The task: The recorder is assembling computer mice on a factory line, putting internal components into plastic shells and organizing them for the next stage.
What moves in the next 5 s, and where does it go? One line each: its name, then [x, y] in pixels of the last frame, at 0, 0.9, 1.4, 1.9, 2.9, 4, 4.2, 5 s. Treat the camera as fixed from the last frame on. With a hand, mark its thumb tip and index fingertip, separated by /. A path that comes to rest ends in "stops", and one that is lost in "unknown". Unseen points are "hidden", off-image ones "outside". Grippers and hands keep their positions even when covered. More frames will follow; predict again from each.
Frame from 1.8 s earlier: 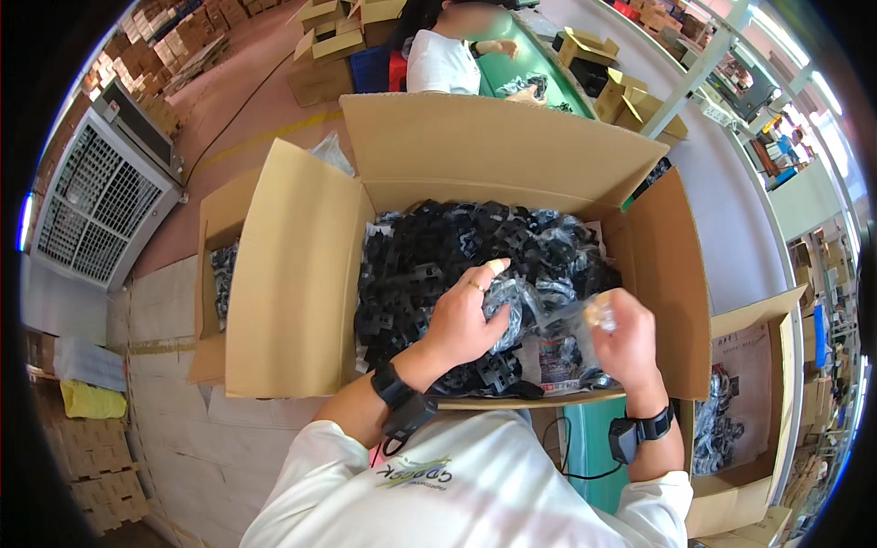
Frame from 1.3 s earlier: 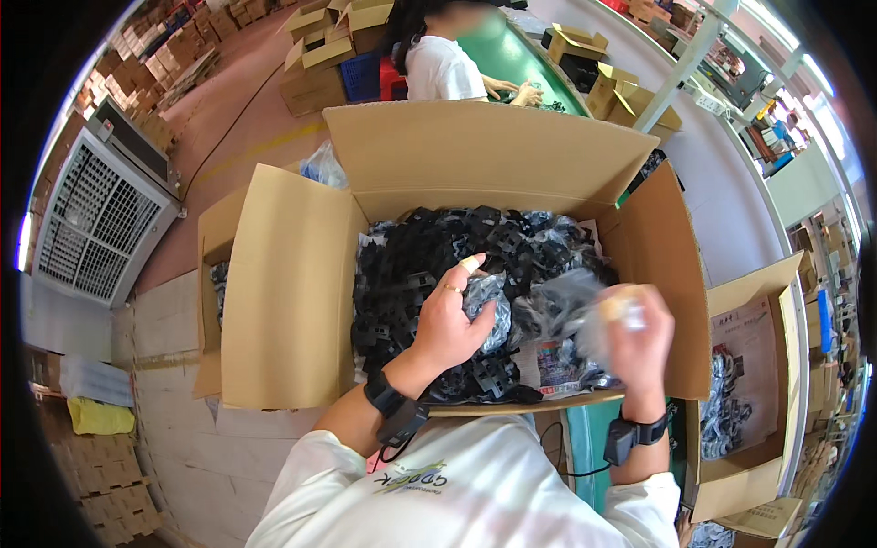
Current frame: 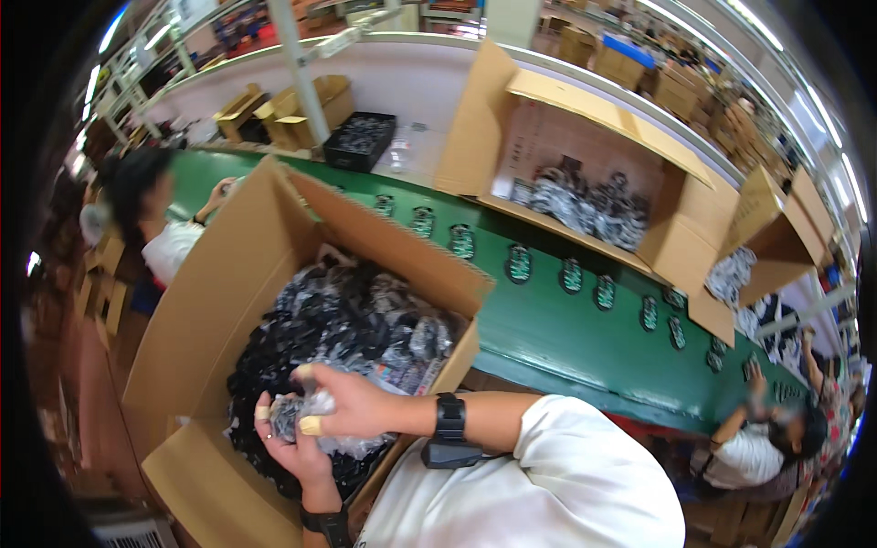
wad of clear plastic bags: [336, 427] [351, 399] [357, 362] [363, 340] [358, 386] [343, 396] [374, 404] [375, 400]
black plastic parts in clear bagging: [290, 416] [313, 415] [325, 402] [318, 387] [314, 397] [302, 402] [311, 403] [314, 377]
left hand: [299, 416]/[266, 394] [336, 415]/[280, 394] [344, 407]/[297, 371] [327, 402]/[293, 378] [332, 401]/[286, 378] [285, 418]/[276, 399] [298, 406]/[292, 387] [330, 404]/[331, 387]
right hand: [308, 426]/[300, 392] [333, 402]/[319, 393] [352, 349]/[341, 349] [367, 321]/[361, 320] [341, 381]/[315, 357] [325, 378]/[331, 368] [335, 383]/[333, 376] [343, 394]/[343, 389]

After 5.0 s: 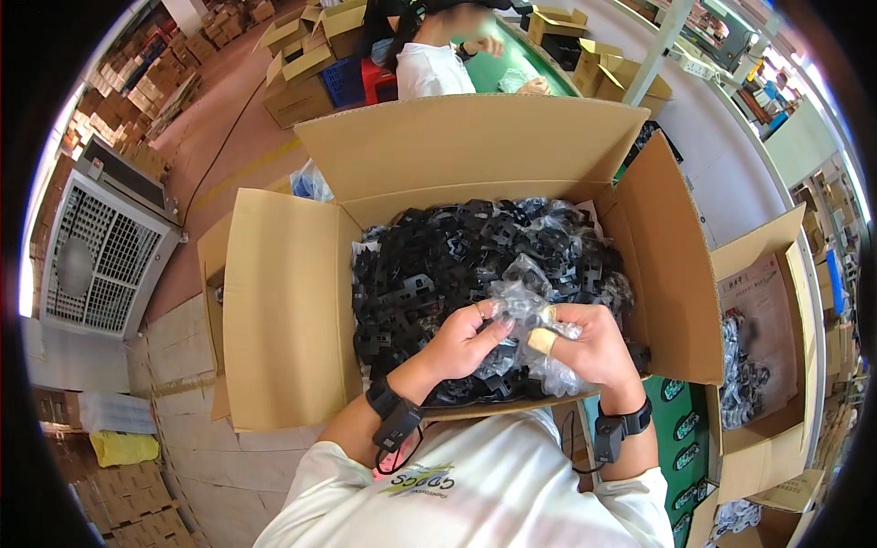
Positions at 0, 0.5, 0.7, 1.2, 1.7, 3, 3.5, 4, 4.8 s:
wad of clear plastic bags: [555, 364] [543, 356] [539, 354] [552, 357] [547, 353] [582, 240] [596, 233] [484, 288] [489, 323]
black plastic parts in clear bagging: [521, 295] [528, 289] [524, 291] [527, 298] [489, 298] [440, 299] [442, 301] [400, 318] [428, 307]
left hand: [507, 327]/[520, 315] [518, 317]/[511, 295] [497, 299]/[506, 298] [495, 296]/[510, 295] [457, 291]/[463, 285] [435, 268]/[443, 257] [439, 274]/[446, 261] [419, 320]/[407, 286] [431, 298]/[431, 261]
right hand: [537, 335]/[535, 329] [531, 330]/[532, 322] [523, 342]/[520, 327] [535, 320]/[534, 307] [525, 317]/[530, 293] [595, 268]/[607, 252] [607, 276]/[623, 256] [478, 338]/[480, 322] [492, 321]/[500, 307]

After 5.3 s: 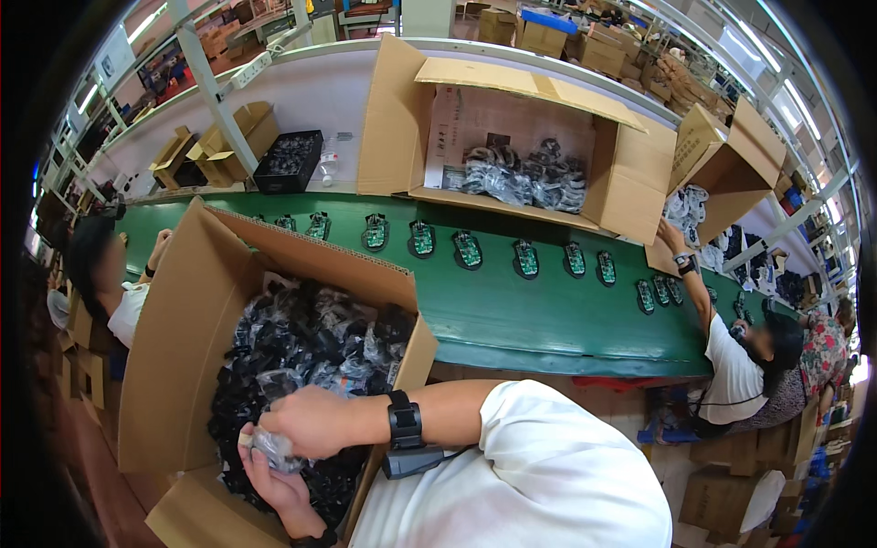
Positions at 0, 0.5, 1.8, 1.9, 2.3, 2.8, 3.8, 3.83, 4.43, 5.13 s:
wad of clear plastic bags: [295, 445] [289, 409] [277, 439] [286, 444] [276, 424] [280, 429] [336, 388] [336, 390] [332, 404] [330, 410]
black plastic parts in clear bagging: [274, 451] [251, 441] [249, 436] [262, 442] [272, 442] [282, 443] [290, 429] [279, 421] [235, 430] [224, 446]
left hand: [258, 453]/[246, 425] [268, 444]/[258, 427] [261, 441]/[274, 430] [258, 447]/[273, 434] [289, 449]/[282, 428] [277, 448]/[279, 424] [274, 430]/[271, 425] [273, 431]/[272, 426] [245, 462]/[234, 446] [218, 461]/[215, 460]
right hand: [292, 449]/[271, 429] [280, 406]/[279, 391] [284, 438]/[273, 415] [297, 449]/[285, 428] [291, 428]/[288, 413] [296, 436]/[292, 421] [319, 366]/[315, 364] [320, 367]/[315, 365] [323, 393]/[315, 391] [320, 400]/[311, 396]

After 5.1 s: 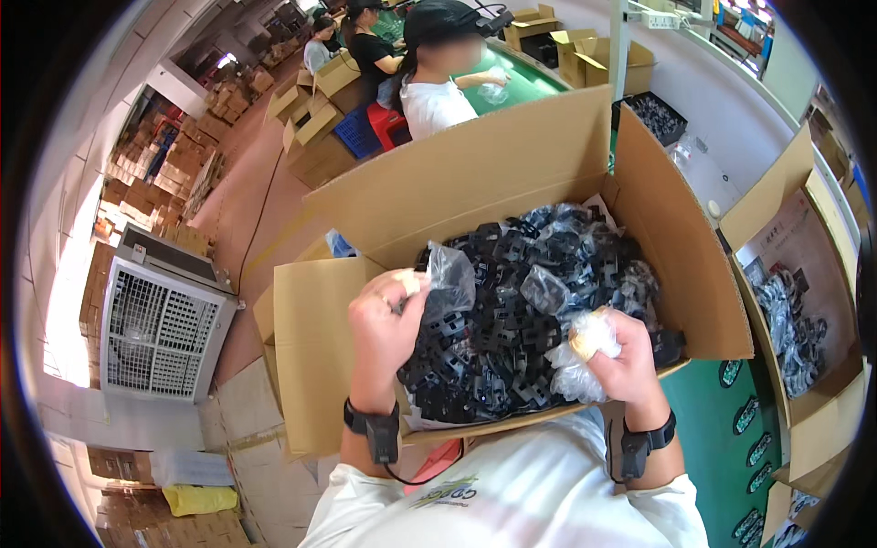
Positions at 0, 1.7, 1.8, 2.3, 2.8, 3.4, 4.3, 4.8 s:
wad of clear plastic bags: [581, 359] [593, 381] [592, 375] [621, 358] [578, 359] [554, 321] [571, 344] [598, 434]
black plastic parts in clear bagging: [447, 281] [560, 319] [559, 318] [569, 304] [557, 325] hidden hidden hidden
left hand: [426, 285]/[424, 281] [518, 303]/[517, 299] [517, 304]/[513, 288] [535, 288]/[535, 289] [586, 380]/[591, 377] [533, 368]/[534, 357] [552, 408]/[561, 402] [603, 483]/[606, 481]
right hand: [583, 343]/[580, 333] [594, 338]/[586, 325] [596, 339]/[588, 329] [630, 326]/[626, 321] [571, 345]/[561, 322] [571, 299]/[559, 295] [593, 333]/[578, 308] [601, 462]/[601, 414]

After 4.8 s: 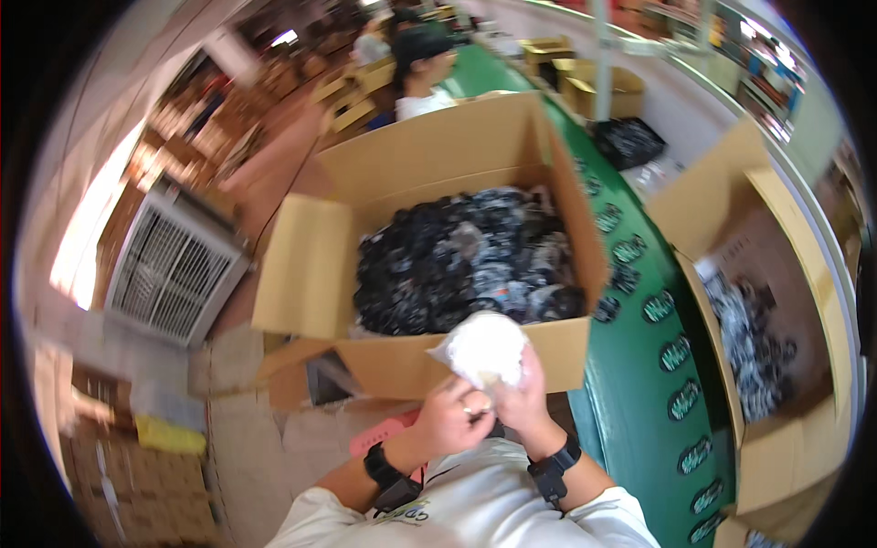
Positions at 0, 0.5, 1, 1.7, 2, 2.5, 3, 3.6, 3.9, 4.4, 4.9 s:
wad of clear plastic bags: [484, 351] [422, 390] [352, 378] hidden hidden hidden hidden hidden hidden hidden hidden
left hand: [489, 411]/[489, 405] [423, 406]/[402, 365] [351, 381]/[355, 368] [367, 388]/[364, 384] [366, 382]/[367, 377] [427, 424]/[434, 420] [615, 507]/[623, 499] unknown
right hand: [482, 376]/[489, 333] [430, 405]/[428, 366] [349, 362]/[358, 361] [327, 395]/[325, 392] [320, 386]/[324, 385] [441, 446]/[444, 432] outside outside outside/[710, 544] outside/[715, 539] [749, 520]/[750, 512]

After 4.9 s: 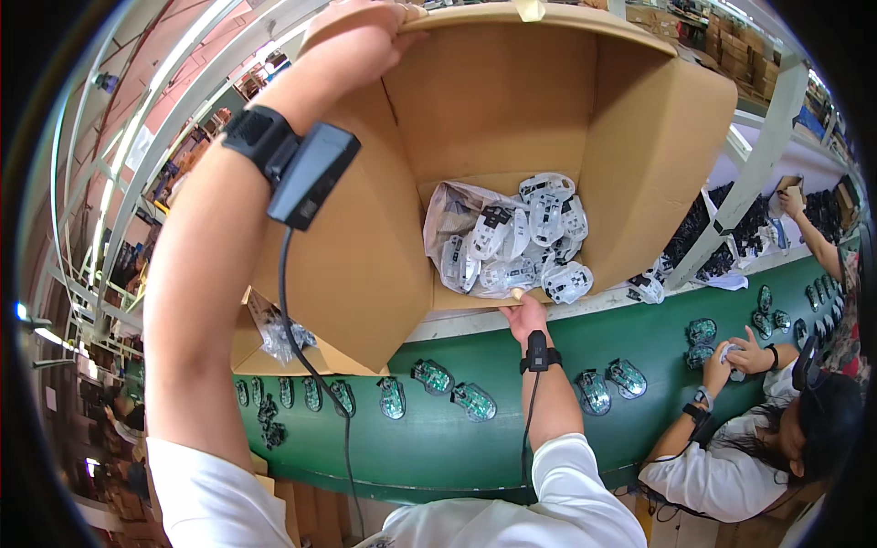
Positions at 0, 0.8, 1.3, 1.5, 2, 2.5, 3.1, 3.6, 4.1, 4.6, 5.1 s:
cardboard box of white mouse shells: [518, 171] [536, 218] [536, 218] [530, 219] [536, 196] [548, 186] [532, 199] [507, 187] [541, 169] [563, 175] [563, 199]
left hand: [399, 34]/[400, 29] [471, 286]/[487, 268] [392, 379]/[355, 361] [407, 333]/[358, 312] [374, 253]/[334, 249] [420, 229]/[334, 230] [437, 236]/[434, 225] [401, 244]/[400, 235] [411, 193]/[410, 182] [460, 153]/[444, 141] [487, 131]/[472, 131]
right hand: [519, 287]/[515, 283] [545, 354]/[540, 351] [625, 312]/[649, 288] [625, 231]/[671, 217] [619, 208]/[662, 200] [637, 214]/[668, 214] [618, 223]/[654, 219] [616, 212]/[634, 211] [620, 231]/[620, 226] [614, 252]/[604, 255] [598, 269]/[584, 274]

